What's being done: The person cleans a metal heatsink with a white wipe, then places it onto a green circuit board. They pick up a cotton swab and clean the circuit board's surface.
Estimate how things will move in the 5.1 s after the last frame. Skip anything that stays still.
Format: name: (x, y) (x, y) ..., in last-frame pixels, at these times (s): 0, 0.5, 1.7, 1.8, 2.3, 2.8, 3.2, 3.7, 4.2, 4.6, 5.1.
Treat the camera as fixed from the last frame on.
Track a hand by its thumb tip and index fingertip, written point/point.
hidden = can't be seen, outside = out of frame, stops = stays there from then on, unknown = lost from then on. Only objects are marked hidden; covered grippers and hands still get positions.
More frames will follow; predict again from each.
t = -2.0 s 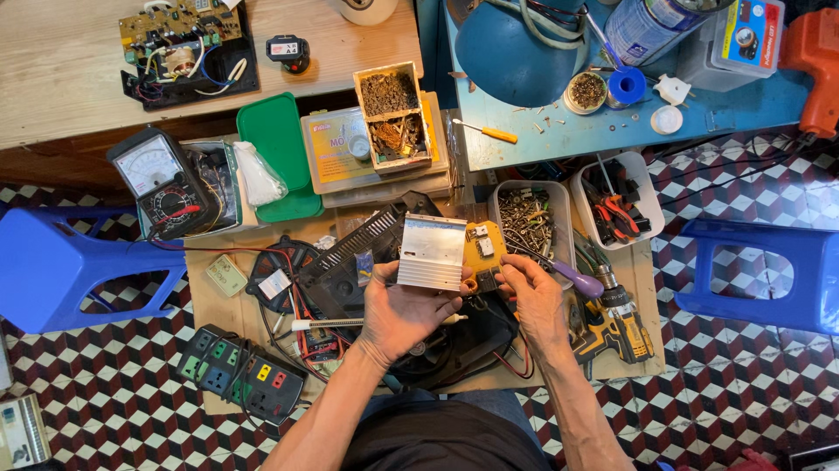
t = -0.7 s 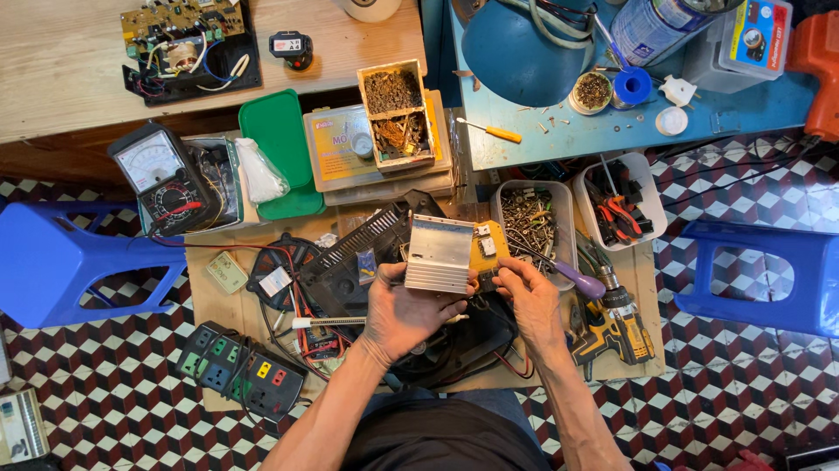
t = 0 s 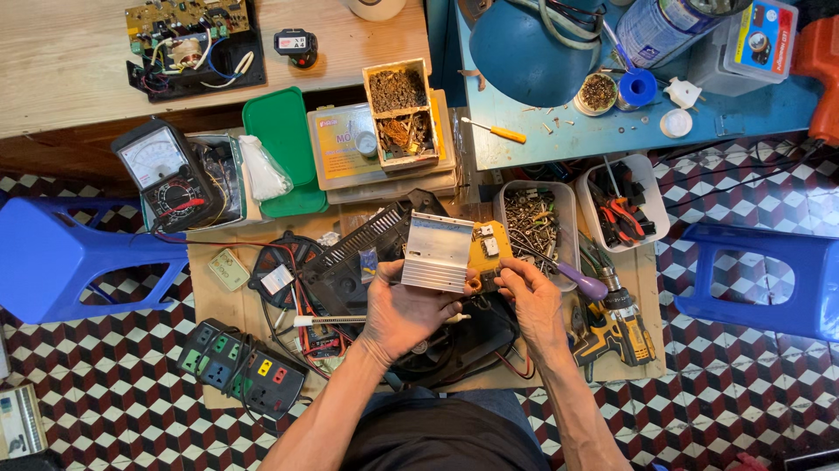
finned aluminium heatsink: (438, 253) (440, 253) (541, 234) (540, 235) (530, 241) (517, 250) (509, 230) (514, 182) (499, 206) (490, 220) (490, 215)
green and yellow circuit board: (471, 256) (472, 256) (460, 267) (460, 267) (448, 264) stops
left hand: (401, 258)/(459, 255) (406, 261)/(459, 256) (417, 280)/(409, 262) (418, 279)/(412, 261) (424, 287)/(435, 276) (446, 263)/(451, 246) (467, 250)/(470, 230) (393, 271)/(388, 249) (456, 251)/(422, 215) (476, 226)/(460, 203) (450, 226)/(444, 204)
right hand: (507, 270)/(500, 261) (495, 283)/(499, 258) (554, 263)/(561, 243) (553, 263)/(562, 242) (549, 267)/(551, 245) (551, 257)/(551, 216) (546, 230)/(535, 186) (550, 186)/(549, 149) (530, 200)/(524, 165) (519, 215)/(513, 173) (523, 211)/(517, 169)

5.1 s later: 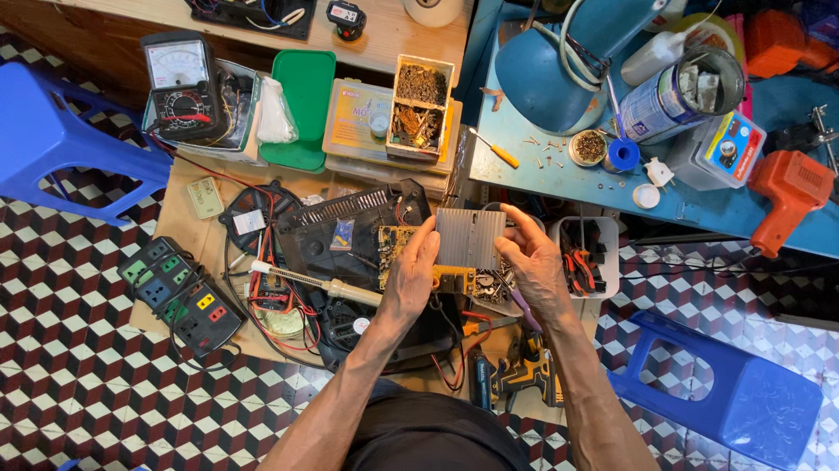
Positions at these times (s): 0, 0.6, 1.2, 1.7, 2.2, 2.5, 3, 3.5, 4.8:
finned aluminium heatsink: (469, 238) (467, 242) (465, 241) (466, 243) (451, 249) (426, 241) (401, 254) (393, 259) (290, 264)
green and yellow circuit board: (427, 260) (427, 260) (427, 260) (427, 260) (427, 260) (427, 260) (422, 271) (423, 268) (356, 275)
left hand: (433, 234)/(432, 217) (423, 248)/(432, 223) (419, 248)/(431, 221) (433, 253)/(432, 225) (445, 247)/(449, 238) (419, 237)/(434, 240) (389, 253)/(405, 251) (377, 257)/(395, 253) (253, 270)/(299, 250)
right hand: (499, 243)/(504, 207) (496, 244)/(501, 212) (495, 241)/(498, 211) (495, 243)/(497, 215) (461, 250)/(470, 215) (475, 249)/(473, 225) (469, 282)/(462, 280) (472, 290)/(468, 288) (361, 321)/(385, 251)

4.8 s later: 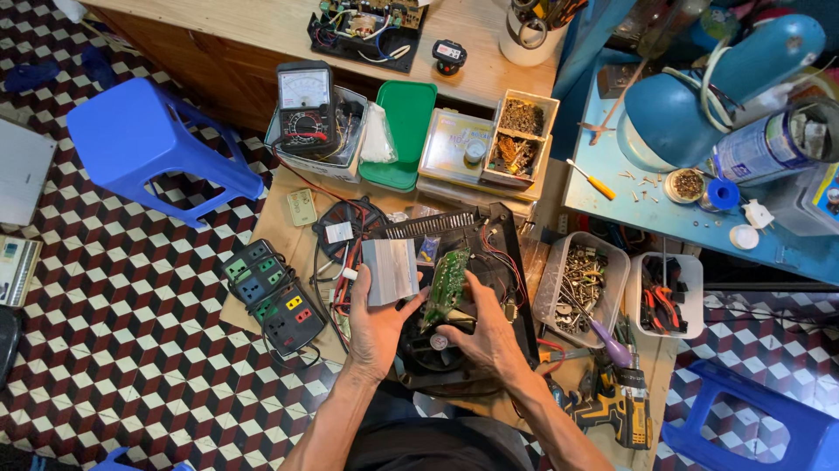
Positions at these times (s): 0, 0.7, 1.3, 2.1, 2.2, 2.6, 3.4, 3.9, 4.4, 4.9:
finned aluminium heatsink: (391, 271) (361, 266) (464, 246) (549, 250) (550, 250) (553, 253) (552, 249) (539, 251) stops
green and yellow circuit board: (447, 288) (418, 294) (537, 313) (574, 284) (574, 283) (578, 316) (574, 296) (558, 286) (558, 287) (563, 293)
left hand: (362, 272)/(395, 259) (329, 266)/(360, 251) (430, 221)/(468, 229) (524, 231)/(553, 247) (524, 231)/(556, 250) (516, 223)/(555, 241) (506, 219)/(552, 245) (486, 224)/(539, 252) (486, 225)/(537, 254) (494, 227)/(538, 250)
right hand: (439, 334)/(468, 269) (429, 331)/(421, 261) (504, 364)/(579, 282) (521, 330)/(604, 270) (522, 328)/(603, 269) (530, 358)/(613, 302) (518, 336)/(608, 290) (503, 323)/(586, 276) (502, 323)/(585, 276) (509, 334)/(593, 289)

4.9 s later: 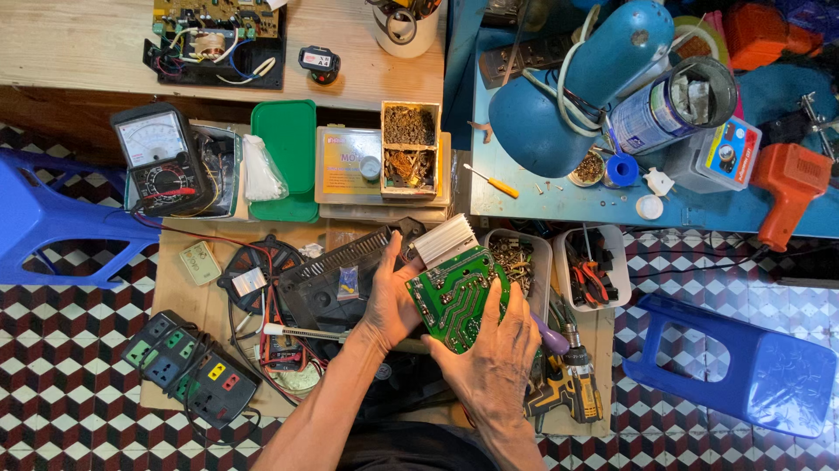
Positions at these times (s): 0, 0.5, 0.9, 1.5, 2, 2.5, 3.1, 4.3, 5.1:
finned aluminium heatsink: (448, 249) (456, 250) (456, 251) (452, 256) (449, 261) (446, 262) (472, 222) (469, 224) (463, 229)
green and yellow circuit board: (467, 300) (489, 311) (479, 310) (458, 299) (455, 304) (451, 305) (472, 267) (468, 268) (468, 272)
left hand: (391, 236)/(447, 245) (412, 241)/(446, 241) (415, 243)/(452, 243) (392, 250)/(443, 255) (398, 268)/(434, 265) (418, 290)/(430, 283) (455, 252)/(463, 240) (444, 251)/(456, 244) (400, 240)/(450, 242)
right hand: (428, 344)/(500, 283) (447, 348)/(526, 293) (437, 351)/(510, 291) (422, 342)/(490, 278) (414, 348)/(482, 285) (413, 343)/(478, 285) (433, 303)/(503, 251) (433, 305)/(498, 250) (427, 314)/(491, 255)

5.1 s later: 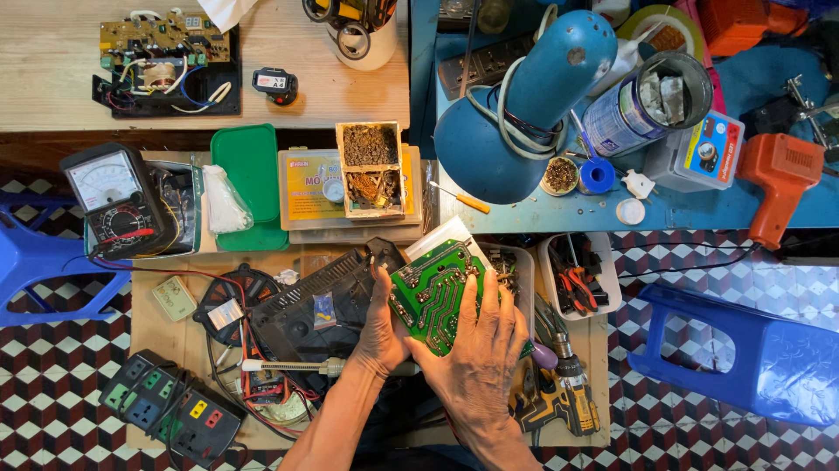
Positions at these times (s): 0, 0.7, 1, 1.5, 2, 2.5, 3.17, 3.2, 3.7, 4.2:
green and yellow circuit board: (451, 300) (447, 301) (446, 300) (436, 312) stops
left hand: (377, 271)/(434, 263) (368, 270)/(432, 261) (359, 271)/(428, 260) (344, 288)/(405, 269) (326, 285)/(397, 268) (329, 269)/(410, 258) (334, 265)/(410, 257) stops
right hand: (413, 345)/(473, 281) (410, 345)/(469, 280) (408, 347)/(467, 282) (400, 351)/(457, 286) (399, 355)/(456, 289) (403, 350)/(459, 284) (399, 351)/(458, 283) stops

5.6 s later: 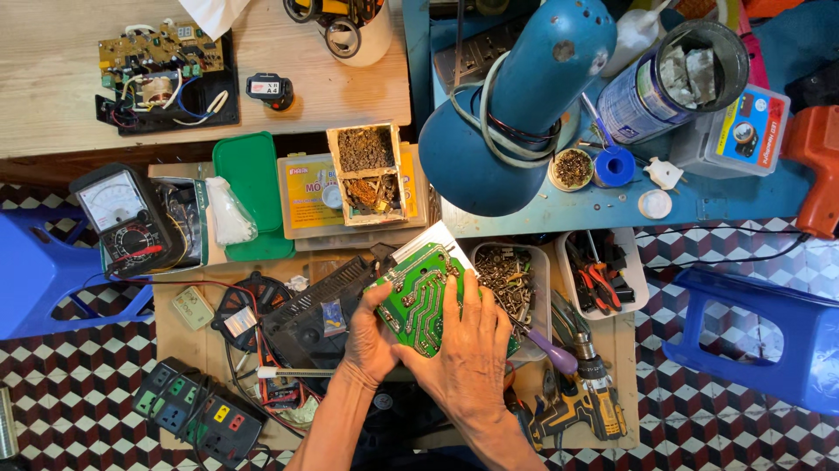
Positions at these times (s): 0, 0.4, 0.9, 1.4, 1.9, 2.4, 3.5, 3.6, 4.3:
finned aluminium heatsink: (434, 256) (439, 255) (441, 253) (440, 256) (439, 254) (439, 259) (457, 266) (458, 269) (465, 275)
green and yellow circuit board: (434, 305) (437, 302) (440, 306) (440, 308) (439, 308) (446, 328) (463, 338) (463, 339) (464, 353)
left hand: (388, 283)/(414, 274) (402, 282)/(420, 273) (416, 295)/(427, 281) (417, 294)/(426, 279) (420, 291)/(429, 280) (417, 295)/(422, 285) (429, 299)/(442, 291) (432, 300)/(444, 291) (445, 314)/(451, 305)
right hand: (402, 349)/(456, 277) (403, 345)/(461, 273) (401, 345)/(462, 278) (399, 351)/(459, 282) (403, 352)/(461, 276) (549, 234)/(552, 225) (532, 192)/(536, 187) (536, 196)/(539, 195) (468, 299)/(470, 288)

